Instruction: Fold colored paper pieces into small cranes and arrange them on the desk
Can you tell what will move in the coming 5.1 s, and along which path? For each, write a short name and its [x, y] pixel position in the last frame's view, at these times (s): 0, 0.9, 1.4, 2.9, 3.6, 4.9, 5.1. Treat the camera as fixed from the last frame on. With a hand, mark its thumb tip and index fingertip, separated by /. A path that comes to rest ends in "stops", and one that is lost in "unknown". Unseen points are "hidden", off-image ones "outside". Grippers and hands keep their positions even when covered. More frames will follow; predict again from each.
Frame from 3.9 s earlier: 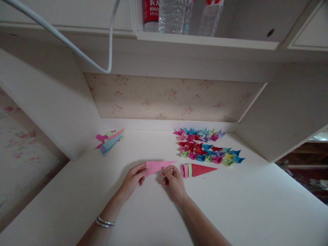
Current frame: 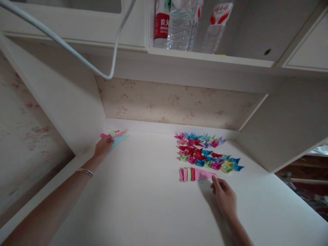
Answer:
light blue folded paper triangle: [118, 141] [159, 171] stops
left hand: [114, 140]/[114, 140] [151, 170]/[153, 169] [151, 170]/[152, 173] stops
right hand: [213, 177]/[212, 184] [164, 170]/[161, 178] [164, 170]/[162, 179] [165, 170]/[163, 179] [165, 170]/[163, 179] [169, 170]/[163, 179] [168, 170]/[164, 178]

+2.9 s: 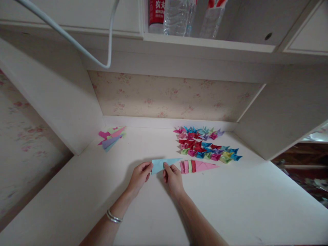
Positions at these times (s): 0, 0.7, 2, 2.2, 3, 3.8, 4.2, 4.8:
light blue folded paper triangle: [161, 165] [161, 165] [161, 164] [161, 163] [185, 167] [208, 166] stops
left hand: [153, 164]/[154, 166] [153, 165]/[154, 166] [152, 164]/[153, 167] [152, 164]/[153, 167] [179, 167]/[179, 169] [203, 163]/[203, 168] [190, 155]/[190, 160] [147, 163]/[147, 169]
right hand: [166, 163]/[165, 172] [166, 163]/[165, 172] [170, 163]/[166, 172] [170, 163]/[166, 172] [180, 199]/[175, 205] [178, 201]/[177, 213] [177, 201]/[175, 212] [153, 163]/[151, 169]

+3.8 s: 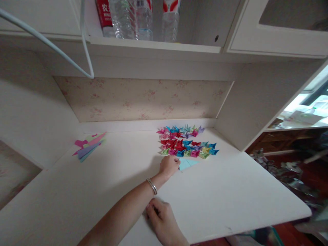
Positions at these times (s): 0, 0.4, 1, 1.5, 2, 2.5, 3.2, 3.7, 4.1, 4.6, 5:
purple folded paper triangle: [86, 150] [86, 150] [86, 150] [86, 150] [83, 149] [85, 146] [133, 166] stops
left hand: [179, 162]/[179, 167] [165, 156]/[166, 161] [121, 169]/[122, 175] [119, 168]/[124, 169] unknown
right hand: [148, 205]/[147, 217] [147, 204]/[146, 217] [125, 169]/[125, 174] [93, 151]/[96, 145] [94, 148]/[97, 146] [100, 145]/[100, 145] [144, 164]/[147, 164] [146, 163]/[145, 168] stops

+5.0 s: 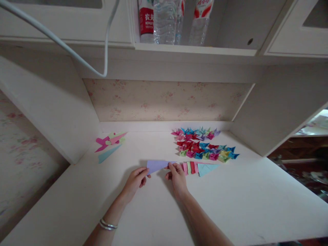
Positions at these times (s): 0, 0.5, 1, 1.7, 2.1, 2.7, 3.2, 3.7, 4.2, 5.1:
purple folded paper triangle: [157, 165] [157, 165] [157, 165] [170, 164] [206, 166] [208, 169] stops
light blue folded paper triangle: [106, 155] [106, 155] [106, 155] [106, 155] [106, 155] [106, 155] [109, 152] [112, 151] [160, 166] [162, 165]
left hand: [149, 169]/[151, 175] [149, 170]/[150, 176] [149, 170]/[150, 176] [150, 170]/[152, 174] [151, 172]/[152, 174] [130, 163]/[130, 168] [105, 156]/[100, 154] [110, 154]/[106, 150] [156, 168]/[154, 162] [155, 167]/[156, 171]
right hand: [171, 163]/[169, 168] [171, 163]/[169, 168] [171, 163]/[169, 168] [184, 162]/[185, 162] [219, 164]/[218, 161] [218, 168]/[219, 169] [222, 167]/[222, 171] [215, 168]/[216, 171] [161, 169]/[158, 174] [163, 167]/[160, 176]

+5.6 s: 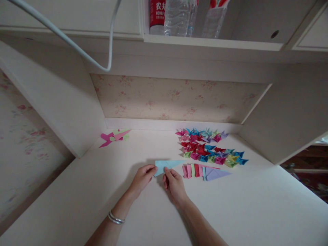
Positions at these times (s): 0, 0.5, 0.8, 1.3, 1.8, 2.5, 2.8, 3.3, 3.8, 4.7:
light blue folded paper triangle: [165, 166] [165, 166] [165, 166] [165, 166] [165, 164] [220, 174] [221, 173] [219, 176] stops
left hand: [158, 167]/[158, 172] [159, 168]/[158, 173] [159, 168]/[158, 174] [159, 168]/[158, 174] [158, 168]/[159, 172] [217, 176]/[214, 174] [218, 175]/[213, 163] [202, 167]/[200, 167] [136, 170]/[137, 171] [137, 167]/[139, 169]
right hand: [167, 167]/[164, 178] [167, 168]/[165, 178] [167, 168]/[164, 178] [167, 168]/[165, 178] [168, 169]/[164, 178] [180, 237]/[176, 240] [181, 239]/[176, 239] [179, 237]/[174, 240] [152, 196]/[151, 207] [118, 139]/[121, 133]

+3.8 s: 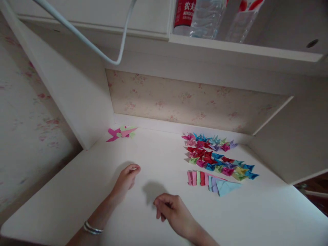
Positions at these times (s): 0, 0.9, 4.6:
pink folded paper triangle: [127, 133] [125, 132] [175, 166]
right hand: [157, 199]/[155, 211] [124, 136]/[128, 130] [176, 171]/[174, 173]

